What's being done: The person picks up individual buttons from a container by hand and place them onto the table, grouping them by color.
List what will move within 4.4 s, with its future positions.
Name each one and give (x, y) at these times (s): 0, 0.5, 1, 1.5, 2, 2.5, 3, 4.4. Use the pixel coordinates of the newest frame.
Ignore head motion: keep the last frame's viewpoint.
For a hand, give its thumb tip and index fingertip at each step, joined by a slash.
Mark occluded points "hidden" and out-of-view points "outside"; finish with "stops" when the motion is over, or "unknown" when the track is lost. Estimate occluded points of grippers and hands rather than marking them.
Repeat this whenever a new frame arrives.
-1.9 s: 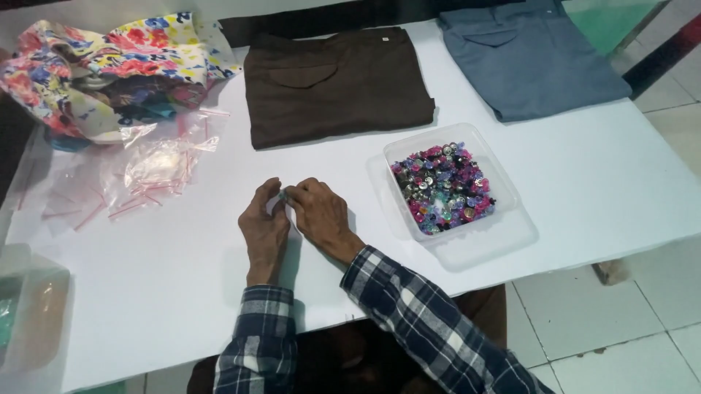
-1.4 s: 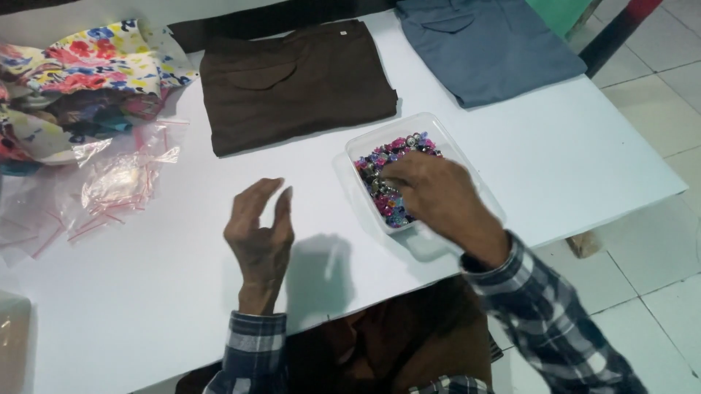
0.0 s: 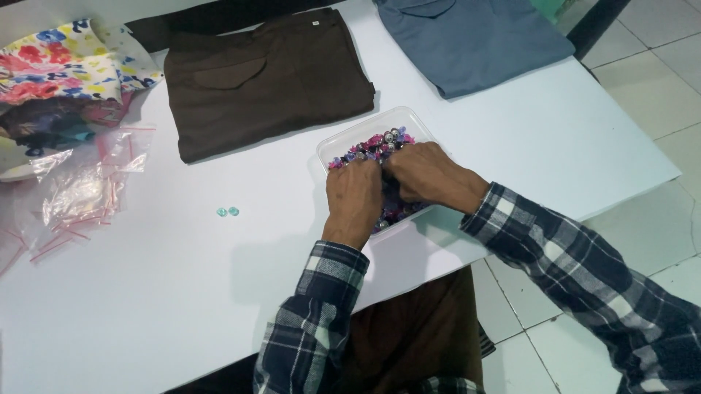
left hand: (368, 183)/(372, 180) (366, 181)/(371, 180) (366, 188)/(372, 179) (367, 190)/(372, 179) (364, 168)/(375, 165) (375, 191)/(380, 186) (370, 190)/(374, 187) (391, 160)/(389, 146)
right hand: (407, 177)/(405, 179) (406, 183)/(410, 179) (407, 175)/(404, 175) (407, 171)/(402, 170) (403, 186)/(393, 183) (398, 176)/(395, 170) (409, 187)/(402, 181) (391, 162)/(382, 147)

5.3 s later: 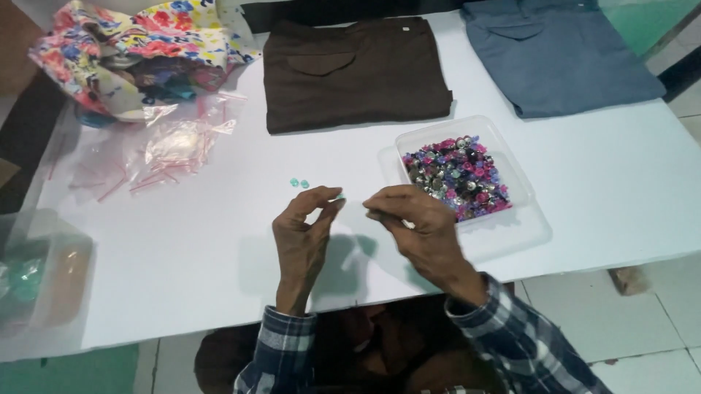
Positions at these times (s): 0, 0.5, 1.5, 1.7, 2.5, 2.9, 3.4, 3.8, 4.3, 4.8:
teal button: (341, 197) (297, 192) (309, 183) stops
teal button: (366, 206) (304, 191) (318, 186) stops
teal button: hidden hidden hidden hidden hidden hidden hidden hidden (471, 157) (480, 143)
left hand: (341, 202)/(337, 189) (296, 198)/(296, 189) (350, 182)/(344, 173) (438, 189)/(446, 182) (434, 197)/(433, 201) (432, 205)/(431, 204) (433, 196)/(429, 197) (443, 181)/(442, 183) (463, 160)/(473, 155) (482, 152)/(484, 133)
right hand: (371, 212)/(363, 204) (307, 196)/(305, 184) (403, 185)/(401, 173) (466, 182)/(449, 179) (467, 205)/(466, 197) (490, 187)/(493, 185) (456, 178)/(459, 181) (474, 176)/(480, 178) (489, 154)/(478, 141) (492, 151)/(490, 133)

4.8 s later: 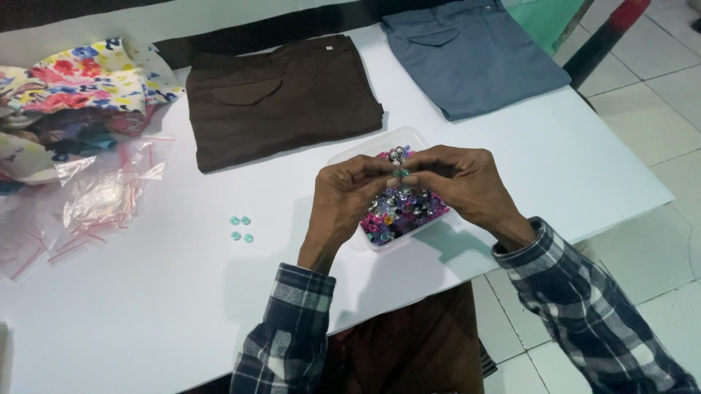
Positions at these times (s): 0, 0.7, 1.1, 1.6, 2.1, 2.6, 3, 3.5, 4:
teal button: (396, 173) (312, 226) (251, 251) (249, 239) (246, 239) (241, 240) (235, 241) stops
teal button: (404, 173) (331, 229) (268, 245) (256, 238) (257, 237) (251, 245) stops
left hand: (399, 182)/(398, 163) (320, 232)/(316, 216) (249, 254)/(248, 246) (251, 244)/(249, 237) (250, 245)/(236, 229) (244, 235)/(230, 226) (375, 219)/(387, 216) (377, 220)/(377, 227) (370, 222)/(369, 230)
right hand: (408, 181)/(403, 163) (345, 234)/(338, 219) (278, 244)/(272, 236) (265, 237)/(260, 225) (263, 239)/(262, 220) (277, 256)/(269, 233) (405, 216)/(395, 208) (424, 185)/(422, 184) (394, 200)/(390, 199)

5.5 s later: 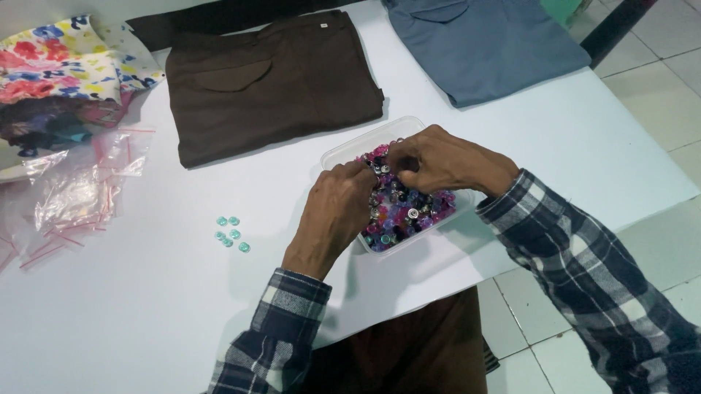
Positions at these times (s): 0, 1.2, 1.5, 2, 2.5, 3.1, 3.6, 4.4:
teal button: hidden hidden hidden hidden hidden (398, 166) (389, 159) (373, 206)
teal button: hidden hidden hidden hidden hidden (403, 165) (401, 157) (388, 197)
left hand: (365, 186)/(377, 185) (357, 199)/(372, 189) (358, 196)/(371, 185) (359, 194)/(372, 185) (377, 200)/(387, 202) (406, 168)/(406, 153) (400, 168)/(390, 141) (381, 211)/(372, 196)
right hand: (400, 175)/(389, 173) (412, 178)/(417, 177) (413, 213)/(411, 222) (414, 189)/(396, 194) (418, 187)/(414, 190) (406, 172)/(394, 156) (412, 165)/(403, 145) (396, 202)/(393, 183)

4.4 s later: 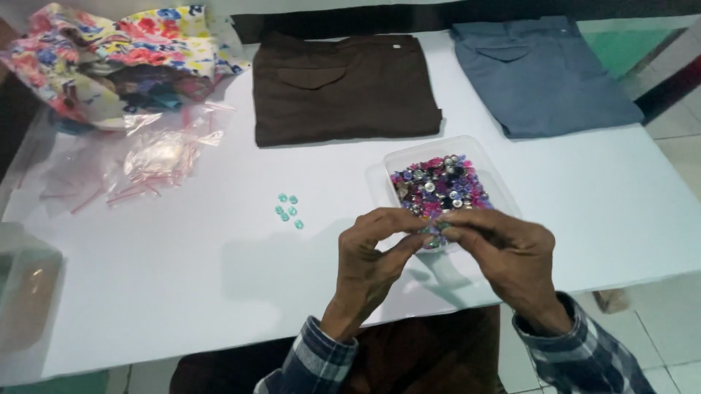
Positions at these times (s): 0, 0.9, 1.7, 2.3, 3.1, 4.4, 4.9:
teal button: (429, 231) (273, 239) (275, 231) (276, 225) (276, 226) hidden hidden
teal button: (442, 225) (285, 238) (293, 230) (294, 226) (293, 226) hidden hidden
left hand: (435, 238)/(431, 222) (285, 238)/(281, 228) (289, 236)/(278, 220) (289, 227)/(277, 214) (289, 227)/(278, 215) (169, 206)/(138, 173) (154, 210)/(146, 187)
right hand: (449, 232)/(450, 213) (293, 239)/(291, 236) (300, 233)/(303, 228) (299, 229)/(304, 224) (299, 228)/(303, 225) (163, 177)/(162, 163) (169, 170)/(164, 167)

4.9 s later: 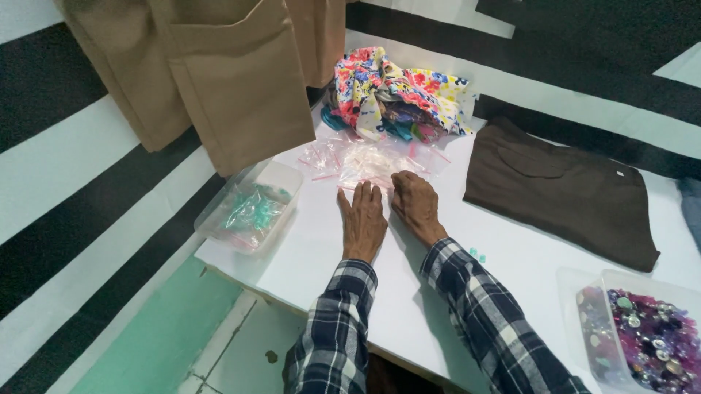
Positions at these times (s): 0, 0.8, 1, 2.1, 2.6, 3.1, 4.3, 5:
small clear zip bag: (388, 181) (443, 195) (464, 191) (498, 200) (485, 197) (494, 192) (493, 201) (480, 220)
left hand: (374, 207)/(378, 188) (438, 182)/(434, 176) (451, 177)/(444, 171) (483, 198)/(487, 201) (488, 206)/(480, 203) (475, 203)/(482, 190) (471, 218)/(483, 217) (469, 227)/(475, 224)
right hand: (397, 183)/(392, 178) (454, 178)/(450, 171) (473, 188)/(466, 184) (499, 208)/(492, 200) (489, 213)/(490, 205) (490, 210)/(489, 196) (496, 212)/(488, 206) (494, 226)/(484, 214)

